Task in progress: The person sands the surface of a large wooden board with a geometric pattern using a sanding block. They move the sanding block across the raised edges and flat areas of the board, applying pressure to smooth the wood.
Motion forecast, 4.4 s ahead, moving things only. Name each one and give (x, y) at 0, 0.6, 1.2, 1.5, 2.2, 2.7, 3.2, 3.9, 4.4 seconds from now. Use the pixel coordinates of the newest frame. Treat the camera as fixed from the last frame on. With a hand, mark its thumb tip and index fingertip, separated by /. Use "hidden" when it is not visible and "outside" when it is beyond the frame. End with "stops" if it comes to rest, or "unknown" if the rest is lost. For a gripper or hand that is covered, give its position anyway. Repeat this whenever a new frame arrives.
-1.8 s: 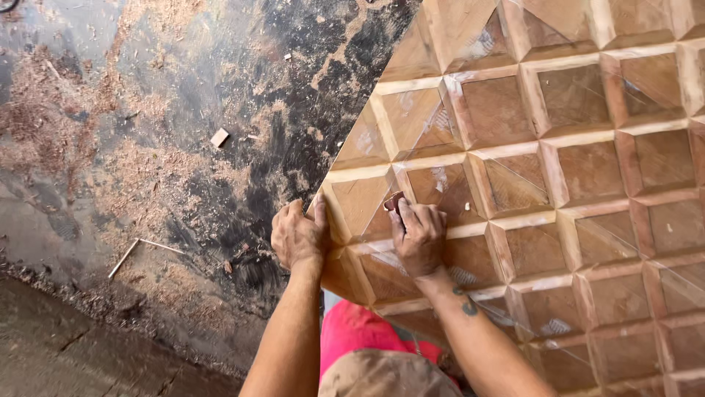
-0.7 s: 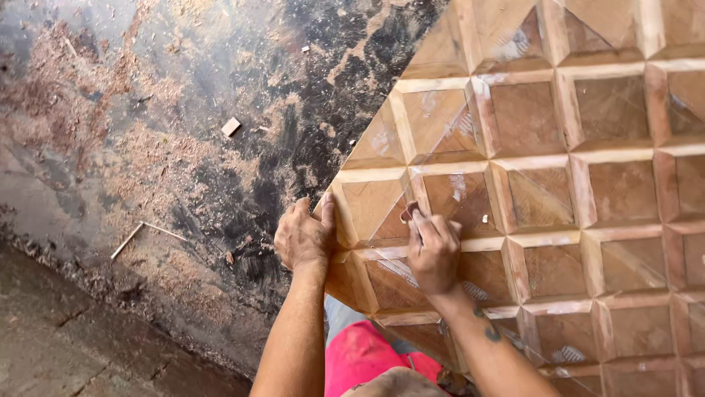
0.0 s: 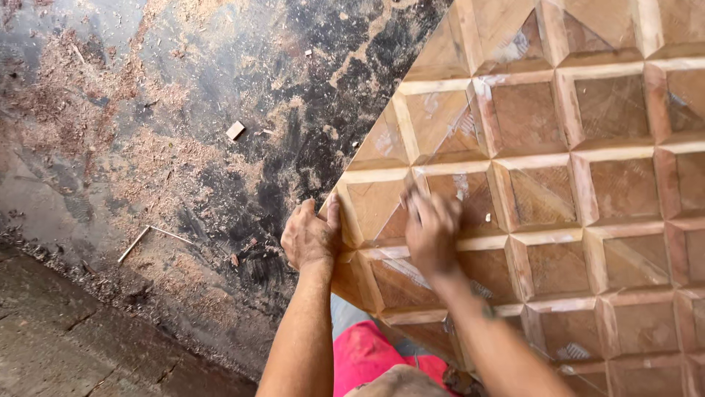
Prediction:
small folded piece of sandpaper: (408, 194) (394, 150) (391, 154) (389, 149) (388, 155) (384, 128) (384, 139) (387, 116) (391, 143)
right hand: (413, 201)/(412, 194) (396, 153)/(399, 145) (391, 161)/(393, 149) (393, 157)/(394, 147) (391, 162)/(391, 150) (378, 137)/(383, 127) (390, 146)/(389, 140) (386, 125)/(387, 131) (394, 142)/(393, 150)

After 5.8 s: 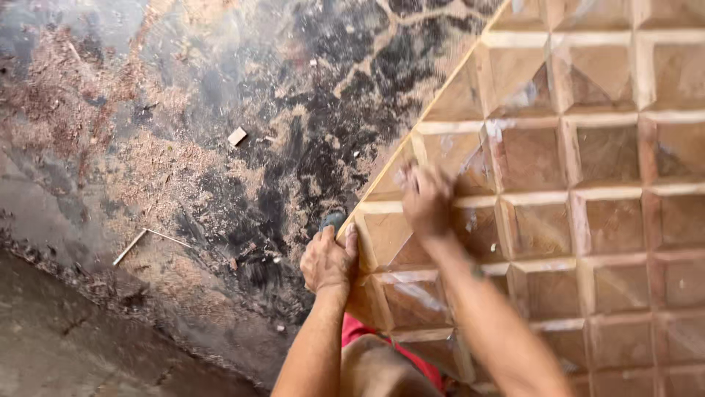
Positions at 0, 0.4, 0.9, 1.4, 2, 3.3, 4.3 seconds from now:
small folded piece of sandpaper: (407, 168) (404, 158) (409, 187) (402, 158) (446, 307) (359, 245) (476, 233)
left hand: (352, 228)/(334, 235) (353, 231)/(335, 242) (355, 231)/(336, 238) (354, 227)/(338, 235) (369, 208)/(377, 162) (354, 237)/(353, 236) (449, 224)/(472, 233)
right hand: (408, 179)/(406, 179) (411, 169)/(411, 164) (409, 191)/(411, 183) (406, 168)/(406, 161) (444, 308)/(449, 296) (344, 248)/(345, 242) (401, 338)/(371, 321)

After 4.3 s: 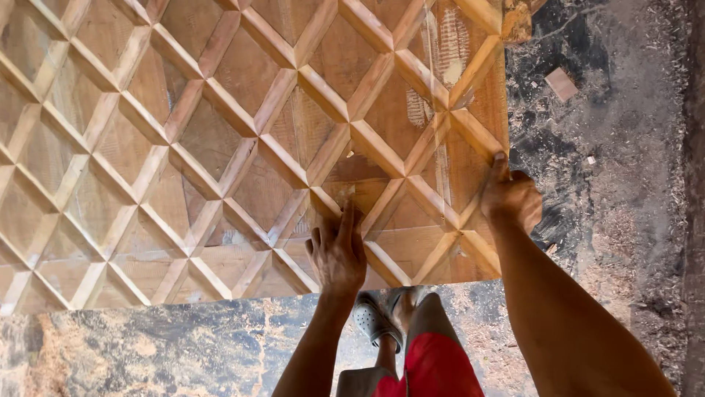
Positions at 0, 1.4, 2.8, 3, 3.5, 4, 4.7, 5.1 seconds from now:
small folded piece of sandpaper: (346, 196) (366, 217) (380, 180) (367, 210) (367, 211) (396, 171) (384, 176) (390, 159)
left hand: (358, 225)/(348, 202) (371, 224)/(357, 216) (395, 187)/(360, 154) (382, 205)/(349, 175) (380, 207)/(352, 177) (408, 170)/(389, 140) (391, 174)/(352, 153) (397, 164)/(357, 140)

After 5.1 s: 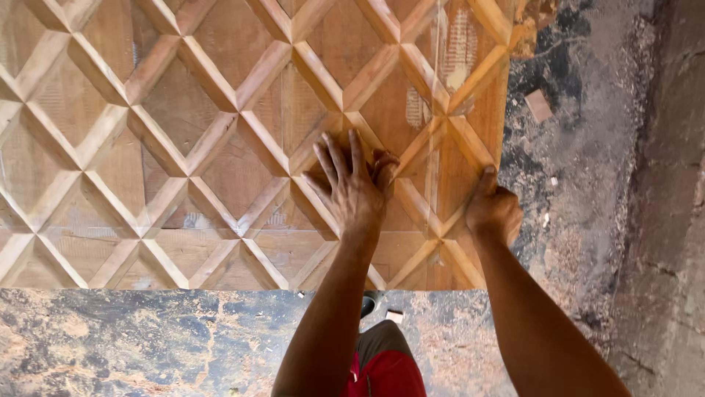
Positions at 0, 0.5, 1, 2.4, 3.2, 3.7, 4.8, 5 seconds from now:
small folded piece of sandpaper: (382, 161) (373, 184) (388, 178) (397, 174) (389, 185) (364, 196) (392, 167) (373, 189)
left hand: (389, 167)/(350, 135) (388, 185)/(355, 155) (391, 187)/(394, 172) (397, 193)/(403, 171) (390, 205)/(398, 182) (371, 199)/(351, 183) (396, 170)/(382, 137) (380, 193)/(368, 162)

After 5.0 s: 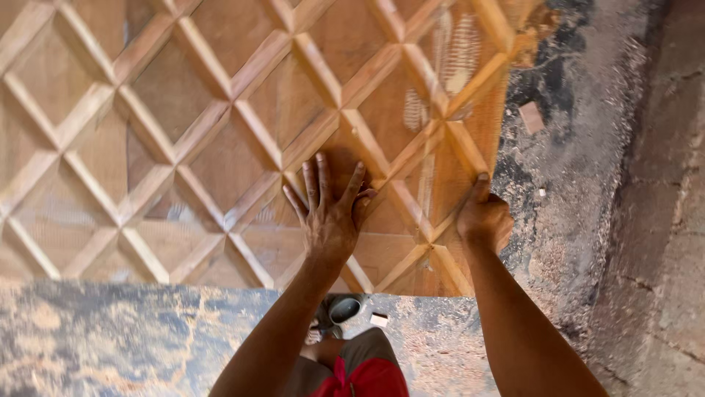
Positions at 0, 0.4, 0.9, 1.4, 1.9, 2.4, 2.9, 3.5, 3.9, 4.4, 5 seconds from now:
small folded piece of sandpaper: (365, 192) (398, 153) (396, 155) (392, 183) (404, 250) (397, 146) (411, 133) (412, 138) (395, 148) (426, 118) (392, 185)
left hand: (371, 196)/(361, 165) (405, 154)/(393, 119) (404, 159)/(390, 123) (392, 192)/(395, 182) (384, 312)/(396, 268) outside outside outside stops
right hand: (485, 172)/(467, 209) (483, 170)/(473, 200) (483, 170)/(475, 200) (482, 186)/(490, 194) (413, 260)/(411, 251) (390, 156)/(407, 144) (403, 143)/(423, 124) (405, 144)/(414, 128) (396, 152)/(407, 139) (418, 128)/(432, 111) (388, 197)/(403, 193)

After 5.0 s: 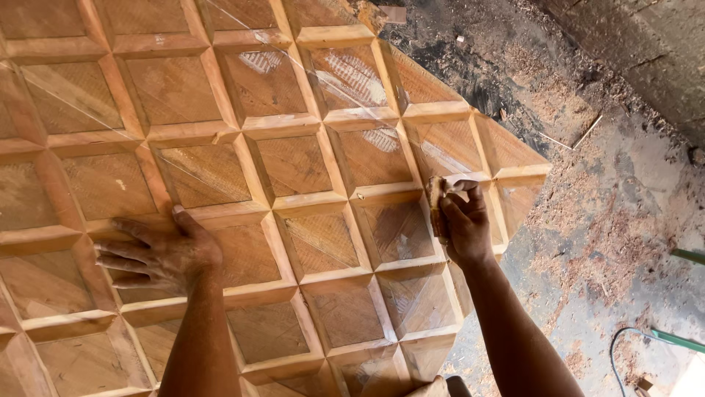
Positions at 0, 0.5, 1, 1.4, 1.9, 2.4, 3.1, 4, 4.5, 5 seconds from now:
small folded piece of sandpaper: (437, 193) (444, 197) (448, 203) (411, 173) (408, 163) (393, 123) (408, 159) (394, 114) (409, 177) (407, 160)
right hand: (445, 201)/(451, 188) (452, 194)/(451, 193) (442, 201)/(449, 195) (412, 177)/(414, 170) (410, 169)/(409, 162) (401, 139)/(400, 127) (406, 160)/(406, 158) (400, 130)/(400, 137) (409, 178)/(407, 176) (404, 160)/(404, 159)

